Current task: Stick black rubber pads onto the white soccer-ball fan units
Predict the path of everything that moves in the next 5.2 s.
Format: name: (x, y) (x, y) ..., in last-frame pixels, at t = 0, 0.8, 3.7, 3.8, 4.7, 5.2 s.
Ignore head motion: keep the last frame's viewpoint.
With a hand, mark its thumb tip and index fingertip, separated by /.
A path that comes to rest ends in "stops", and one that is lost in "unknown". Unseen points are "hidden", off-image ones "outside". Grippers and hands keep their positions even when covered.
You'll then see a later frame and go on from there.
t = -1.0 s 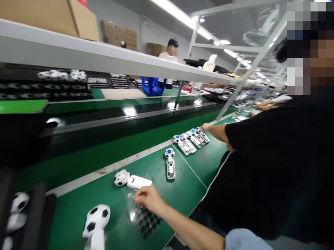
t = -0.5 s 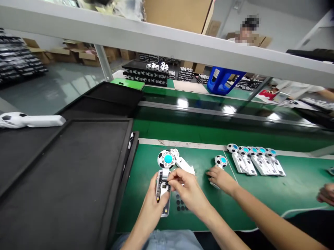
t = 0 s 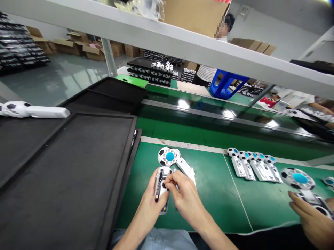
white soccer-ball fan: (165, 178) (164, 179) (232, 173) stops
white soccer-ball fan: (184, 167) (184, 167) (184, 167) (184, 167) (181, 159) (196, 161)
white soccer-ball fan: (35, 110) (35, 110) hidden hidden hidden (147, 185)
black foam tray: (107, 97) (107, 97) (161, 103) (168, 105) (294, 220) (294, 220)
left hand: (165, 189)/(159, 169) (163, 182)/(157, 169) unknown
right hand: (170, 183)/(165, 188) (175, 189)/(162, 183) (183, 115)/(184, 116) (189, 118)/(189, 119) (181, 170)/(186, 157) (197, 160)/(195, 165)

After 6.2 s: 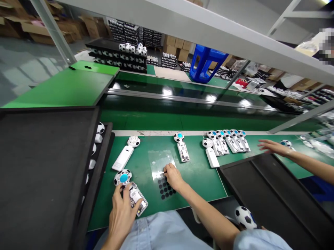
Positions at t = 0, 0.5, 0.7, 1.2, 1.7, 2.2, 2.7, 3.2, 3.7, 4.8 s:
white soccer-ball fan: (131, 192) (132, 193) (132, 192) (137, 185) (131, 187) (127, 187) (124, 186) (150, 164) hidden (197, 147)
white soccer-ball fan: (126, 153) (126, 153) (126, 153) (126, 153) (126, 153) (126, 153) (126, 153) (126, 153) (126, 151) (143, 170)
left hand: (136, 196)/(132, 185) (138, 196)/(130, 200) (137, 193)/(132, 194) (144, 192)/(137, 177) (140, 193)/(135, 176) (136, 188)/(133, 177) (133, 183)/(132, 177) (150, 168)/(149, 164) (131, 151)/(123, 147) (145, 176)/(144, 166)
right hand: (166, 174)/(163, 172) (163, 168)/(167, 172) (161, 171)/(163, 173) (143, 185)/(139, 191) (140, 184)/(136, 191) (144, 186)/(131, 188) (143, 193)/(131, 182) (152, 179)/(155, 165) unknown

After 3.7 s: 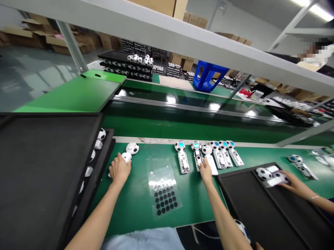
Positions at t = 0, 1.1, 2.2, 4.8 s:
white soccer-ball fan: (125, 158) (142, 180) (142, 181) (181, 157)
left hand: (131, 159)/(123, 154) (142, 187)/(142, 176) (143, 185)/(144, 175) (130, 189)/(139, 186)

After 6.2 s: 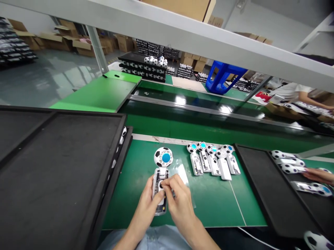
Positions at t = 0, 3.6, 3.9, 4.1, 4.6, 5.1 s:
white soccer-ball fan: (162, 181) (186, 158) stops
white soccer-ball fan: hidden outside outside outside outside (120, 235)
left hand: (164, 186)/(161, 174) outside outside outside unknown
right hand: (167, 186)/(159, 188) (174, 198)/(173, 196) (174, 202)/(175, 203) (172, 202)/(172, 201) (170, 192)/(172, 192) (166, 184)/(168, 184)

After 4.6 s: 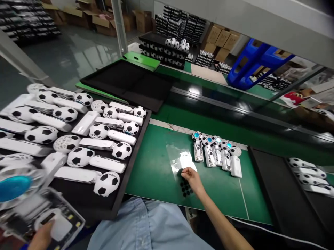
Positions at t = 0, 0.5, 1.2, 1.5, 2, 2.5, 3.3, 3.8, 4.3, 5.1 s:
white soccer-ball fan: (112, 199) (149, 194) (157, 168) (156, 167) (157, 166) (157, 165) (187, 141) (177, 143) stops
white soccer-ball fan: (95, 161) (95, 161) (95, 161) (95, 161) (95, 161) (95, 161) (95, 161) hidden hidden (158, 177)
right hand: (182, 174)/(183, 174) (185, 164)/(184, 165) (161, 171)/(157, 175) (160, 171)/(155, 176) (162, 172)/(153, 171) (167, 180)/(157, 164) (187, 148)/(190, 141) (199, 179)/(195, 179) (192, 175)/(190, 174) (165, 179)/(163, 183)

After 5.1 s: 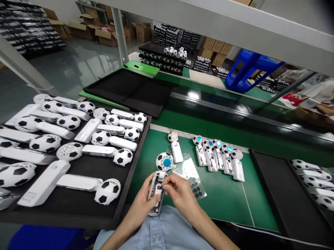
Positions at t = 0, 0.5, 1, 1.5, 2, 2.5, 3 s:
white soccer-ball fan: (159, 183) (157, 182) (156, 181) (156, 177) (167, 149) (158, 150) (158, 150)
white soccer-ball fan: (91, 186) (91, 186) (91, 186) (91, 186) (91, 186) (89, 192) (135, 186)
clear sheet of black rubber pads: (190, 179) (190, 179) (190, 179) (190, 179) (188, 178) (187, 185) (184, 186)
left hand: (161, 192)/(156, 173) (160, 192)/(156, 172) (160, 190)/(156, 170) (157, 180)/(152, 169) (166, 150)/(164, 149) (87, 194)/(108, 181) (132, 185)/(133, 185)
right hand: (166, 185)/(164, 189) (163, 185)/(159, 190) (162, 184)/(159, 188) (166, 187)/(153, 180) (196, 180)/(192, 179) (190, 184)/(191, 186) (170, 179)/(171, 180)

